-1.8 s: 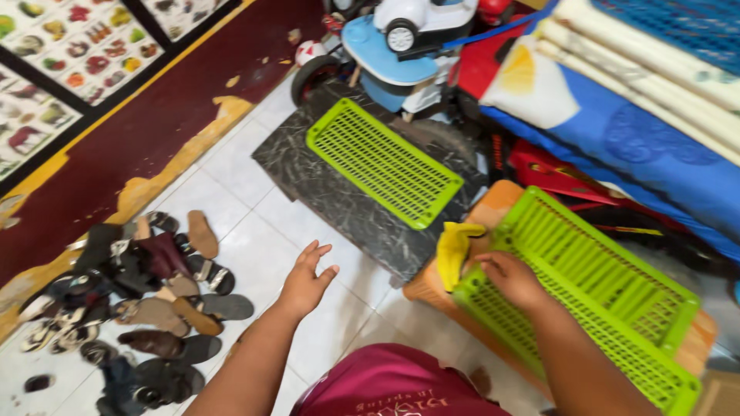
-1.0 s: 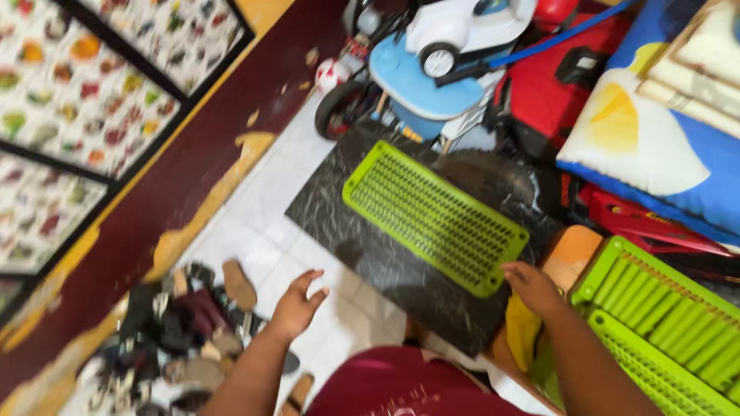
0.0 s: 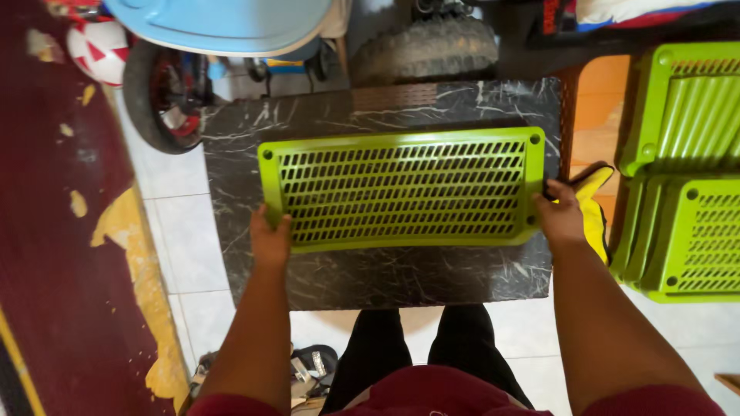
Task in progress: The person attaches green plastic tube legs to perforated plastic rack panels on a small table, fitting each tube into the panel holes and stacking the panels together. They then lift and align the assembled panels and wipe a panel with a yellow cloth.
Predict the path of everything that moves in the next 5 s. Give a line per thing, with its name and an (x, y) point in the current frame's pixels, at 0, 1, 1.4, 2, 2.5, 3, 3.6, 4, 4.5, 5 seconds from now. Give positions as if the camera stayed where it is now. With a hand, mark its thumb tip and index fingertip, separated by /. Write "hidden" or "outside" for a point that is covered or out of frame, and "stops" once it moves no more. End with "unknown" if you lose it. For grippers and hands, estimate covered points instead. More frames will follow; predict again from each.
green perforated rack panel: (401, 190) (556, 257) (689, 349) outside outside outside outside outside outside outside
left hand: (289, 209)/(262, 194) (398, 194)/(392, 165) (557, 254)/(559, 222) (670, 282)/(657, 243) (700, 238)/(667, 205) (661, 252)/(626, 236) (660, 247)/(624, 237) (651, 252)/(619, 239) (646, 252)/(614, 241) (733, 164)/(706, 147)
right hand: (527, 187)/(544, 175) (722, 375)/(737, 351) outside outside outside outside outside outside outside outside

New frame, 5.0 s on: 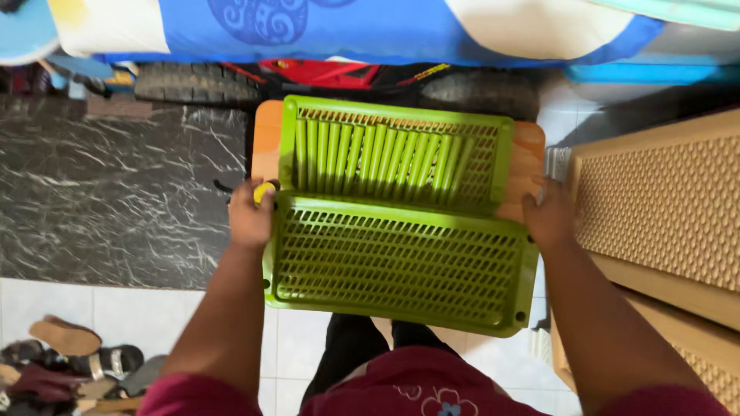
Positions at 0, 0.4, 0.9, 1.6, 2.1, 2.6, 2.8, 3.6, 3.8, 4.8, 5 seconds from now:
green rack tray holding tube legs: (394, 155) (394, 155) (394, 153) (389, 135) (403, 143) (409, 180) (410, 215) (391, 270) stops
left hand: (274, 180)/(260, 167) (293, 143)/(270, 125) (294, 162)/(292, 143) (281, 139)/(282, 121) (265, 147)/(276, 130) (239, 184)/(256, 161) (241, 216)/(254, 192) (250, 262)/(259, 237) stops
right hand: (520, 187)/(535, 166) (497, 165)/(525, 148) (486, 169)/(497, 149) (493, 152)/(497, 131) (551, 164)/(550, 141) (580, 210)/(574, 184) (585, 248)/(587, 220) (535, 289)/(538, 262) stops

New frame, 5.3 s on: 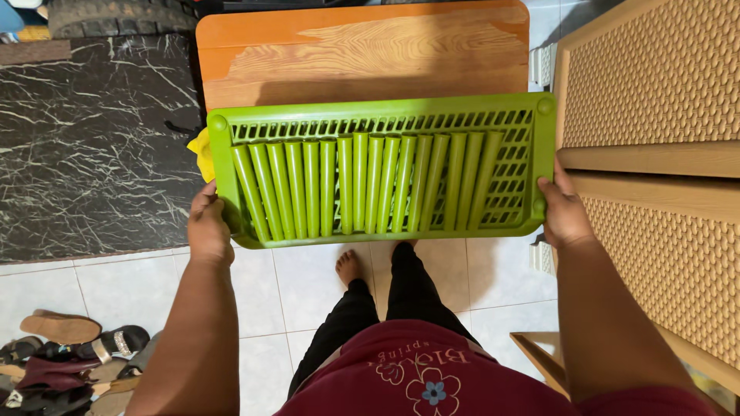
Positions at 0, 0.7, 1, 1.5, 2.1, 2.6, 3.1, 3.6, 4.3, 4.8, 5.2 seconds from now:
green rack tray holding tube legs: (382, 172) (391, 169) (390, 139) (395, 90) (386, 89) (386, 89) (386, 89) (386, 89) (386, 89) (382, 99) (384, 101)
left hand: (220, 196)/(225, 170) (230, 197)/(250, 185) (232, 177)/(243, 164) (210, 134)/(241, 120) (202, 164)/(227, 152) (223, 296)/(232, 266) (258, 326)/(263, 291) (166, 250)/(193, 223) (212, 126)/(211, 118) (222, 103)/(214, 100) (240, 110)/(228, 111)
right hand: (538, 174)/(541, 145) (521, 179)/(496, 175) (527, 149)/(497, 146) (525, 113)/(501, 113) (566, 197)/(539, 186) (626, 293)/(588, 266) (646, 330)/(621, 295) (626, 252)/(604, 222) (587, 98)/(573, 88) (539, 93)/(533, 96) (532, 95)/(529, 99)

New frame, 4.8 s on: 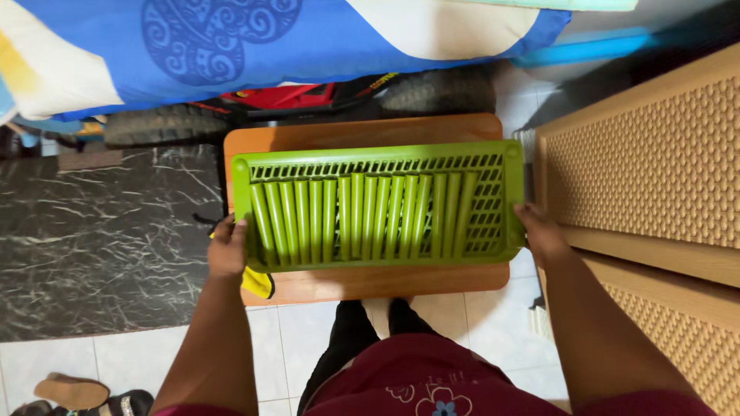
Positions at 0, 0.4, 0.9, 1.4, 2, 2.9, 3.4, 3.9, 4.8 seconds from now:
green rack tray holding tube legs: (378, 207) (379, 209) (380, 211) (381, 213) (383, 246) (386, 216) (377, 206) (372, 202) (338, 184)
left hand: (244, 213)/(238, 206) (259, 216)/(249, 213) (259, 215)/(247, 216) (261, 219)/(250, 220) (268, 253)/(260, 252) (253, 218)/(250, 216) (249, 204)/(245, 202) (233, 203)/(228, 197) (203, 246)/(194, 231)
right hand: (513, 199)/(510, 196) (505, 202)/(505, 201) (501, 206)/(510, 207) (501, 209)/(515, 210) (502, 244)/(511, 241) (513, 219)/(515, 211) (499, 210)/(500, 202) (511, 208)/(512, 202) (498, 185)/(494, 177)

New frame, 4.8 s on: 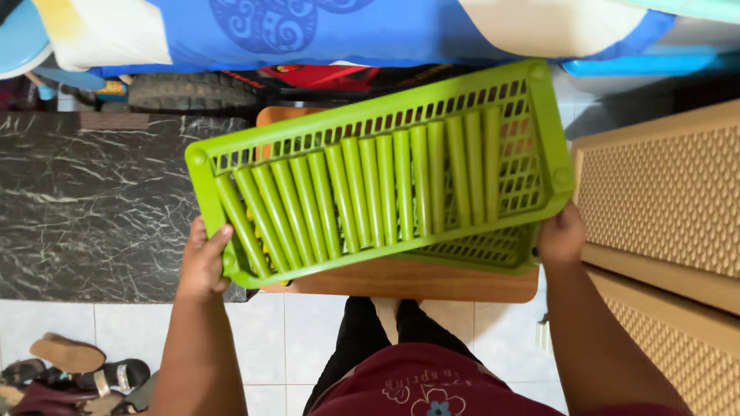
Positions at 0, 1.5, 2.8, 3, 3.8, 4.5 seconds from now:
green perforated rack panel: (480, 247) (401, 210) (405, 259) stops
green rack tray holding tube legs: (382, 176) (202, 229) (264, 218) (285, 210) (410, 135) (398, 122)
left hand: (231, 225)/(221, 208) (145, 368)/(135, 350) (157, 334)/(150, 315) (158, 311)/(154, 287) (265, 143)/(263, 121) (288, 142)/(288, 128)
right hand: (548, 196)/(544, 187) (383, 163)/(384, 137) (380, 187)/(374, 171) (449, 156)/(442, 139) (568, 153)/(552, 148) (516, 139)/(511, 138)

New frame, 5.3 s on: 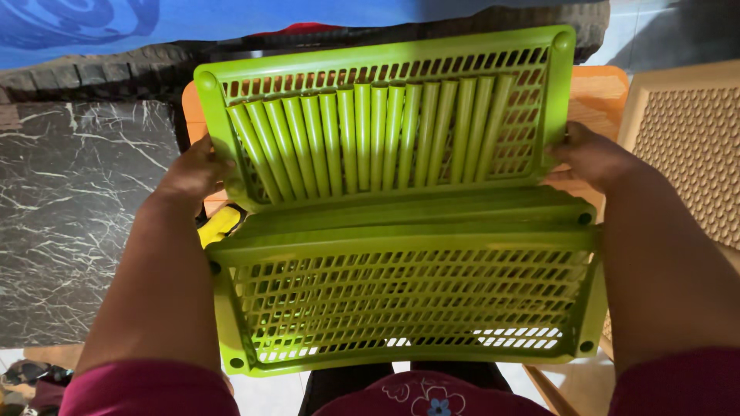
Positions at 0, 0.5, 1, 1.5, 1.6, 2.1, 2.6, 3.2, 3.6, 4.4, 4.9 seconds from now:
green perforated rack panel: (405, 300) (405, 300) (405, 300) (405, 300) (407, 298) (410, 264) (389, 280) (164, 335) (95, 310) (128, 263) (67, 231)
yellow cloth: (217, 226) (217, 226) (217, 226) (217, 226) (217, 226) (217, 226) (217, 226) (217, 226) (217, 226) (217, 226) (233, 234)
left hand: (240, 161)/(238, 127) (242, 156)/(238, 123) (219, 146)/(203, 127) (182, 279)/(211, 245) (198, 287)/(212, 262) (221, 297)/(212, 279) (192, 358)/(194, 335) (1, 415)/(12, 386) outside (28, 332)/(33, 317) (11, 349)/(12, 340)
right hand: (539, 145)/(537, 131) (540, 150)/(536, 137) (545, 161)/(542, 154) (633, 225)/(601, 214) (625, 251)/(593, 242) (599, 261)/(588, 238) (605, 235)/(594, 209) (324, 246)/(337, 206) (226, 204)/(251, 155) (186, 179)/(203, 151) (225, 256)/(217, 215)

